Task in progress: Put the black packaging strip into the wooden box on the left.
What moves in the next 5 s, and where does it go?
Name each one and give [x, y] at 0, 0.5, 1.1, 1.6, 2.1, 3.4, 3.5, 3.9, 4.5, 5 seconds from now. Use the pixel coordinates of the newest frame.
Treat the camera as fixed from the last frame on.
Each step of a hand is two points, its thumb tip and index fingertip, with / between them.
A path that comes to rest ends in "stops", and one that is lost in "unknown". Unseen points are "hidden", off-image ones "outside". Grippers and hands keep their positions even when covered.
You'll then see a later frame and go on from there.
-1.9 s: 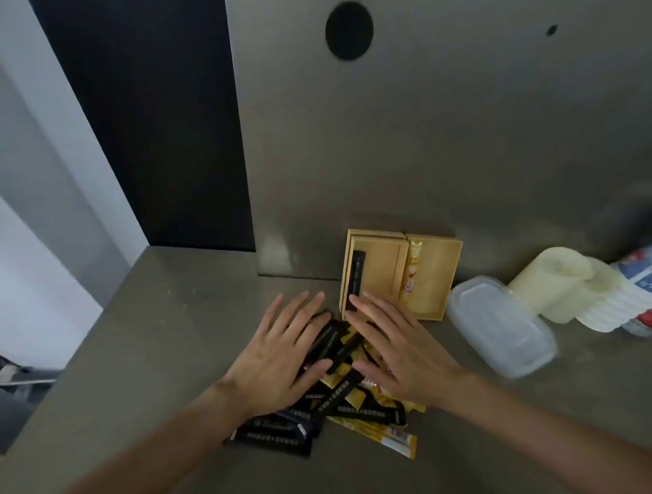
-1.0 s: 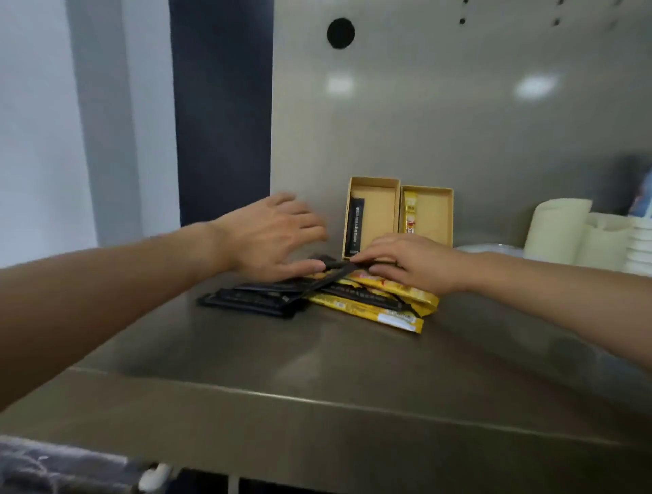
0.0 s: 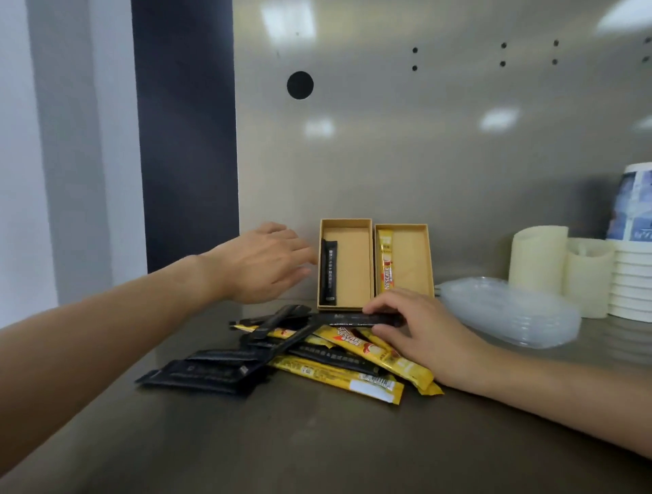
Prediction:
black packaging strip: [357, 320] [344, 282] [338, 274] [354, 279] [336, 274] [364, 270] [364, 262] [339, 267] [339, 274] [340, 272]
left hand: [313, 265]/[316, 265] [340, 294]/[348, 280] [315, 283]/[324, 297] [328, 283]/[322, 308] [313, 264]/[314, 265] [314, 275]/[314, 283] [314, 279]/[314, 287] [316, 285]/[314, 294] [297, 279]/[302, 284] [301, 287]/[307, 281]
right hand: [371, 328]/[359, 310] [359, 280]/[346, 268] [367, 268]/[359, 281] [358, 275]/[359, 282] [355, 281]/[342, 292] [363, 268]/[368, 258] [363, 259]/[368, 247] [337, 263]/[338, 260] [335, 270]/[337, 270] [333, 322]/[341, 323]

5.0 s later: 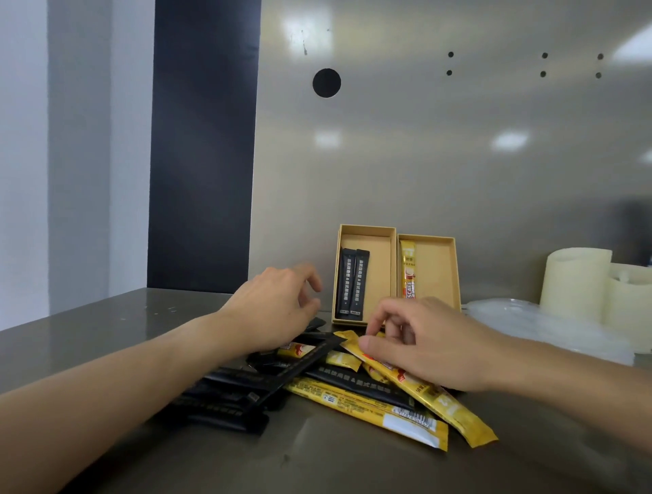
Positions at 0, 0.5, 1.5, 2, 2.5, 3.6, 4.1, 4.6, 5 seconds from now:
yellow Nescafe packaging strip: [418, 387] [406, 353] [344, 288] [373, 283] [384, 279] [409, 277] [487, 242] [465, 264] [458, 257]
left hand: [318, 295]/[324, 289] [360, 291]/[358, 311] [326, 247]/[321, 252] [360, 288]/[348, 290] [366, 286]/[371, 306] [359, 294]/[360, 311] [335, 278]/[342, 292] [338, 282]/[345, 296] [341, 282]/[346, 297]
right hand: [357, 338]/[365, 339] [364, 330]/[367, 320] [362, 331]/[354, 319] [418, 267]/[406, 267] [406, 262]/[395, 263] [412, 261]/[399, 269] [484, 233]/[473, 246] [459, 254]/[456, 259] [448, 262]/[452, 257]

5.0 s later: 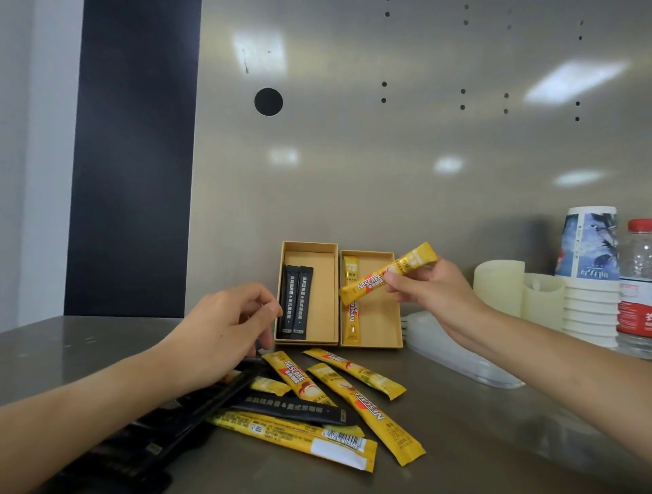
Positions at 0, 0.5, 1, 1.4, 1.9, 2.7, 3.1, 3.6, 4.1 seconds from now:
yellow Nescafe packaging strip: [388, 273] [365, 297] [355, 302] [363, 289] stops
black packaging strip: hidden hidden hidden hidden hidden [271, 316] [289, 333] [306, 303] [300, 309]
black packaging strip: hidden hidden hidden hidden hidden hidden hidden [268, 326] [238, 312]
left hand: [277, 302]/[283, 317] [280, 307]/[283, 318] [255, 311]/[266, 318] [232, 319]/[243, 330] [261, 352]/[253, 350] [287, 327]/[267, 333] [302, 347]/[293, 338] [277, 304]/[263, 335] [277, 310]/[292, 292]
right hand: [386, 277]/[390, 272] [364, 284]/[376, 272] [361, 278]/[363, 276] [325, 335]/[336, 349] [294, 360]/[270, 363] [310, 321]/[305, 300] [306, 334]/[303, 334] [347, 296]/[334, 310] [340, 307]/[320, 299]

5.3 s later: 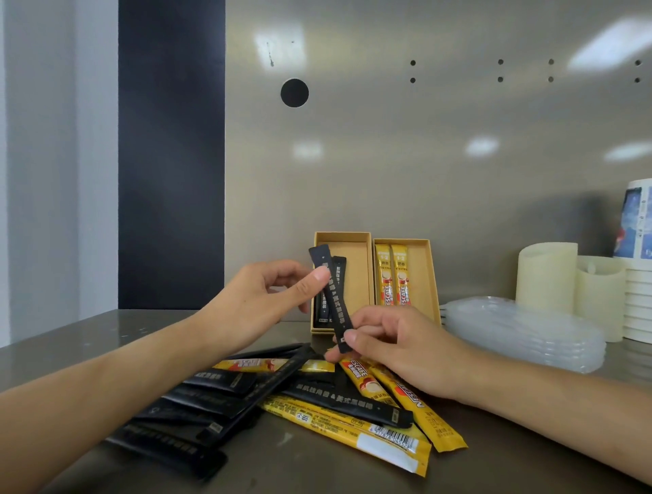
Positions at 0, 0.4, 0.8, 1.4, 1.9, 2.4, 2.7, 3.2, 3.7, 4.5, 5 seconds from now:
black packaging strip: [332, 297] [331, 309] [338, 310] [343, 307] [350, 303] [375, 286] [364, 283] [348, 290] stops
black packaging strip: hidden [303, 296] [312, 314] [321, 318] [320, 314] [292, 295] [291, 302] [291, 304] [294, 297] [338, 298] [345, 298]
left hand: [322, 268]/[324, 298] [316, 269]/[322, 294] [335, 288]/[334, 305] [342, 293]/[343, 306] [336, 291]/[337, 312] [302, 269]/[292, 301] [306, 277]/[295, 307] [306, 279]/[294, 306] [298, 280]/[296, 305] [305, 297]/[320, 308] [301, 301]/[319, 295]
right hand: [347, 331]/[338, 343] [342, 328]/[333, 335] [347, 328]/[344, 329] [346, 323]/[346, 325] [354, 310]/[352, 313] [374, 285]/[375, 295] [362, 280]/[367, 293] [349, 283]/[354, 309] [346, 283]/[358, 298] [381, 281]/[373, 297] [377, 290]/[376, 287]

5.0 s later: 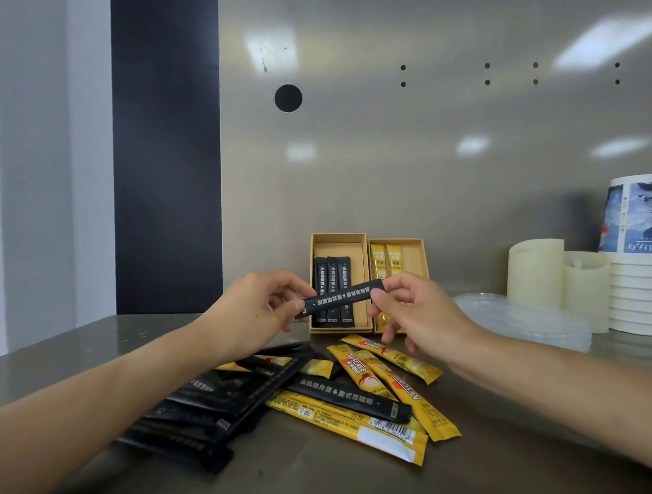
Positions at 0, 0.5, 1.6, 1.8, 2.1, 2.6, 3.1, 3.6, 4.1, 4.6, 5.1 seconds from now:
black packaging strip: [342, 297] [355, 294] [353, 275] [356, 282] [356, 290] [356, 276] stops
black packaging strip: hidden hidden [289, 337] [289, 334] [288, 335] [284, 313] [302, 308] [330, 303] [331, 300] [342, 303] [339, 306]
left hand: [300, 302]/[317, 296] [323, 316]/[323, 316] [301, 346]/[307, 342] [301, 344]/[304, 339] [302, 344]/[303, 341] [295, 324]/[298, 316] [306, 312]/[300, 316] [297, 292]/[296, 316] [309, 316]/[300, 330] [305, 323]/[301, 328] [305, 329]/[303, 330]
right hand: [373, 289]/[373, 287] [361, 293]/[356, 279] [347, 260]/[346, 232] [346, 270]/[345, 240] [343, 281]/[344, 249] [324, 302]/[325, 302] [340, 301]/[337, 307] [347, 292]/[342, 296] [345, 296]/[341, 289] [351, 295]/[348, 288] [345, 300]/[343, 289]

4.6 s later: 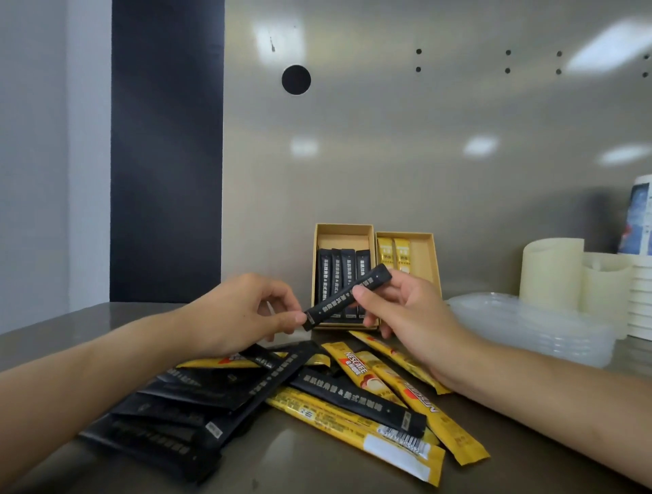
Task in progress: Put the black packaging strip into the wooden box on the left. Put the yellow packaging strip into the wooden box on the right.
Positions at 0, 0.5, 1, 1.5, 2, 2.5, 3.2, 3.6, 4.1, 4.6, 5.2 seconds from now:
black packaging strip: [347, 296] [343, 303] [341, 297] [361, 278] [337, 281] stops
yellow Nescafe packaging strip: [401, 362] [401, 362] [401, 362] [401, 362] [401, 362] [401, 362] [419, 371] [431, 360] [404, 325] [363, 309] [374, 278]
left hand: [307, 316]/[303, 321] [307, 323]/[304, 324] [307, 311]/[307, 315] [302, 312]/[302, 321] [304, 317]/[303, 327] [304, 320]/[302, 329] [309, 323]/[305, 334] [314, 312]/[317, 311] [328, 301]/[332, 292] [340, 305]/[332, 323] [349, 310]/[348, 317]
right hand: [358, 287]/[354, 280] [351, 293]/[349, 282] [352, 292]/[350, 279] [363, 268]/[374, 234] [333, 270]/[338, 238] [355, 267]/[343, 266] [378, 349]/[382, 356] [392, 343]/[384, 341] [380, 316]/[371, 317] [384, 310]/[378, 307] [370, 275]/[363, 276]

